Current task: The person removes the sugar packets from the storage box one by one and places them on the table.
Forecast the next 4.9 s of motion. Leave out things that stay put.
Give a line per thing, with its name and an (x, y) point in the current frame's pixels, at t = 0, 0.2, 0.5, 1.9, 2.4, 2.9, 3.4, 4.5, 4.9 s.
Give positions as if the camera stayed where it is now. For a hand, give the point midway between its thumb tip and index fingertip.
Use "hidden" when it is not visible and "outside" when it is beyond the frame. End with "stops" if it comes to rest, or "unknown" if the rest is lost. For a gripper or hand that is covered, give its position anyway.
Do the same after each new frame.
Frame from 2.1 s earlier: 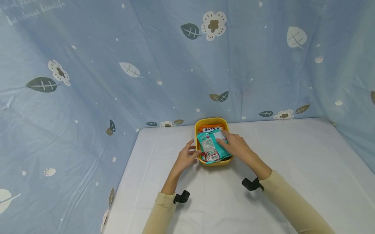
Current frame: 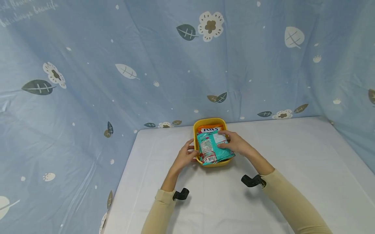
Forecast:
teal candy packet: (214, 148) (214, 148) (215, 148) (217, 145) (220, 141) (226, 137) (232, 135) (245, 132) (249, 133)
right hand: (217, 139) (218, 139) (218, 139) (219, 135) (223, 132) (229, 128) (237, 125) (252, 122) (254, 125)

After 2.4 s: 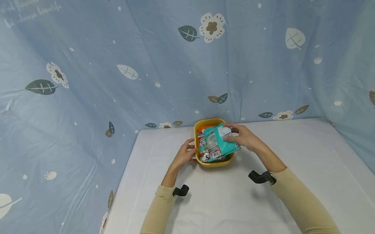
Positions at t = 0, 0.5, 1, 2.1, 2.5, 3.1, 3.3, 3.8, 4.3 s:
teal candy packet: (220, 142) (227, 138) (233, 135) (246, 132) (249, 134) (252, 138) (251, 139) (251, 141) (251, 143)
right hand: (223, 132) (229, 128) (237, 126) (253, 123) (255, 125) (257, 129) (257, 131) (257, 133) (258, 136)

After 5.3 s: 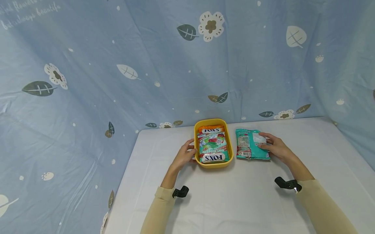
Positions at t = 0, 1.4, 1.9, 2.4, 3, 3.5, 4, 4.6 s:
right hand: (259, 140) (259, 141) (260, 141) (260, 141) (255, 140) (251, 139) (245, 138) (238, 138)

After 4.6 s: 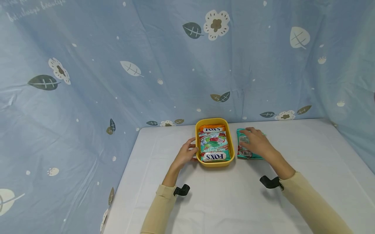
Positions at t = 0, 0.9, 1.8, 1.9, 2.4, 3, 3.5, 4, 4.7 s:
right hand: (240, 138) (230, 139) (220, 140) (219, 141) (215, 142) stops

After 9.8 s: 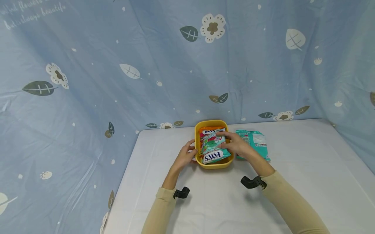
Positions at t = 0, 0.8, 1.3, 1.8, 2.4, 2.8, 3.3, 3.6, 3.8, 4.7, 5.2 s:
teal candy packet: (215, 146) (218, 145) (220, 144) (225, 142) (231, 139) (237, 137) (244, 137) (250, 137) (253, 136) (269, 137) (276, 139)
right hand: (217, 141) (220, 138) (223, 136) (227, 133) (233, 132) (241, 129) (250, 129) (255, 128) (258, 127) (276, 129) (285, 132)

